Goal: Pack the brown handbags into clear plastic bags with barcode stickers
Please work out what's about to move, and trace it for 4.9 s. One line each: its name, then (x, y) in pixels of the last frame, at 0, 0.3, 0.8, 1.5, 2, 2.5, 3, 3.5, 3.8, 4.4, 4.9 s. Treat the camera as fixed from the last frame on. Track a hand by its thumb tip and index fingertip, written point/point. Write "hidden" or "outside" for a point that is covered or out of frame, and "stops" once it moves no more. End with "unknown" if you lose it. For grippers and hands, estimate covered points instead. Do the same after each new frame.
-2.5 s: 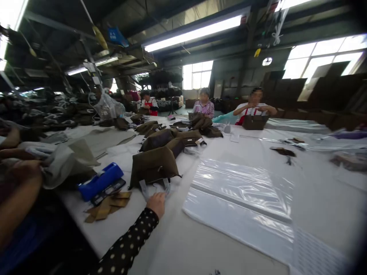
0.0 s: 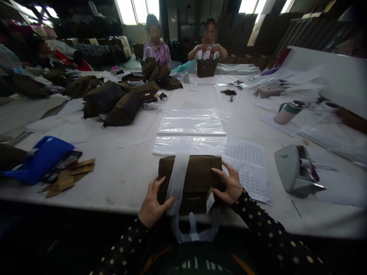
brown handbag with wrapped handles: (190, 183) (191, 180) (191, 179) (193, 179) (189, 179) (189, 182) (190, 167) stops
left hand: (170, 198)/(164, 179) (172, 193)/(165, 175) (185, 189)/(185, 175) (222, 181)/(220, 183) (194, 176)/(192, 160) (192, 180)/(191, 163) (157, 143)/(157, 145) (130, 125)/(130, 125) (178, 142)/(180, 140) (177, 148)/(177, 146) (179, 141)/(176, 144)
right hand: (212, 189)/(212, 172) (206, 184)/(206, 185) (219, 176)/(223, 171) (224, 182)/(218, 167) (204, 165)/(200, 154) (194, 172)/(195, 156) (213, 149)/(211, 141) (230, 174)/(228, 160) (220, 173)/(215, 163) (228, 159)/(224, 154) (199, 152)/(200, 147)

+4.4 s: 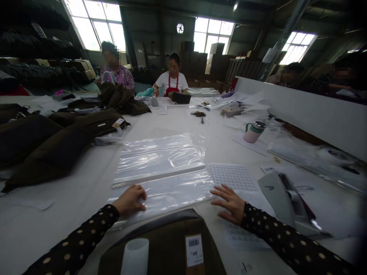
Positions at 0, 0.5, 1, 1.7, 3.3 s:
clear plastic bag: (166, 195) (161, 197) (158, 199) (159, 195) (161, 191)
left hand: (144, 207)/(144, 202) (146, 195)/(141, 201) (131, 205)/(131, 207) (133, 196)/(131, 195) (131, 171)/(125, 174)
right hand: (216, 213)/(209, 204) (177, 207)/(178, 194) (184, 186)/(185, 186) (181, 180)/(182, 181) (210, 168)/(202, 172)

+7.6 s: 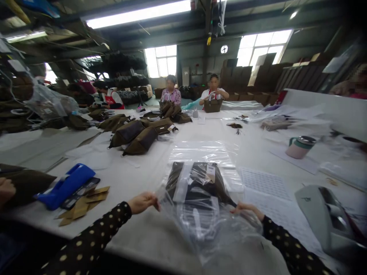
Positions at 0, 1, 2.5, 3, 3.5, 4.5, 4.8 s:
sheet of barcode stickers: (271, 199) (271, 199) (272, 205) (273, 203) stops
left hand: (161, 198)/(159, 208) (265, 232)/(265, 215) (302, 254)/(304, 249) (301, 255)/(303, 248) (304, 247)/(305, 245) (291, 241)/(289, 243) (284, 227)/(285, 231)
right hand: (236, 209)/(242, 214) (320, 257)/(328, 248) (312, 257)/(314, 250) unknown

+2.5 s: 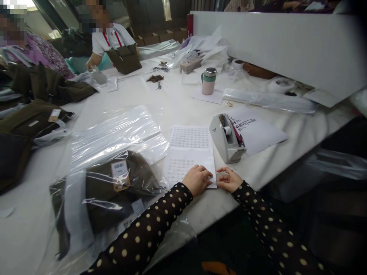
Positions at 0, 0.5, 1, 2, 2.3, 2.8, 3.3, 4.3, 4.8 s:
brown handbag with wrapped handles: (103, 195) (103, 195) (103, 195) (103, 195) (103, 195) (103, 195) (103, 195) (82, 218) (70, 211)
clear plastic bag: (109, 210) (109, 210) (109, 210) (109, 210) (109, 210) (109, 210) (109, 210) (98, 230) (66, 258)
sheet of barcode stickers: (190, 155) (189, 156) (188, 157) (184, 157) (184, 157) (171, 166) stops
small barcode sticker: hidden hidden hidden (196, 187) (200, 190) (142, 234) (56, 248) (50, 199) (31, 212)
left hand: (211, 184)/(212, 178) (209, 188)/(210, 180) (206, 186)/(208, 181) (197, 189)/(197, 189) (190, 181)/(193, 182) (129, 259)/(136, 269) outside (72, 244)/(61, 223) outside

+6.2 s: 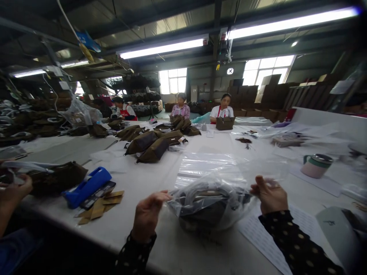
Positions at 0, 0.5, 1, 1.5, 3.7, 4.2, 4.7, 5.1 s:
brown handbag with wrapped handles: (209, 208) (204, 210) (201, 209) (199, 173) (201, 197) (201, 197) (203, 199) (206, 197)
clear plastic bag: (211, 200) (207, 196) (210, 201) (208, 159) (213, 208) (213, 208) (215, 211) (215, 212)
left hand: (161, 200)/(165, 196) (147, 184)/(152, 161) (150, 177)/(154, 178) (161, 132)/(162, 137) (215, 224)/(213, 206) (213, 224)/(211, 207) (210, 221)/(208, 205) (210, 220)/(207, 204)
right hand: (255, 178)/(261, 182) (267, 179)/(268, 181) (297, 170)/(297, 175) (281, 127)/(281, 134) unknown

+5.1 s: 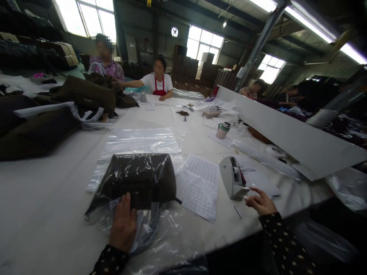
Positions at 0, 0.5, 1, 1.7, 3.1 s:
brown handbag with wrapped handles: (138, 182) (133, 182) (131, 185) (131, 186) (133, 189)
clear plastic bag: (140, 199) (138, 198) (135, 201) (134, 203) (137, 204)
strip of clear tape: (245, 192) (136, 198) (133, 182) (127, 212) hidden
left hand: (133, 211)/(128, 196) (129, 216)/(119, 202) (130, 217)/(116, 203) (127, 218)/(127, 210) (118, 218)/(116, 204)
right hand: (245, 196)/(249, 189) (135, 212)/(139, 195) (132, 193)/(134, 179) (126, 206)/(141, 196) (141, 179)/(141, 164)

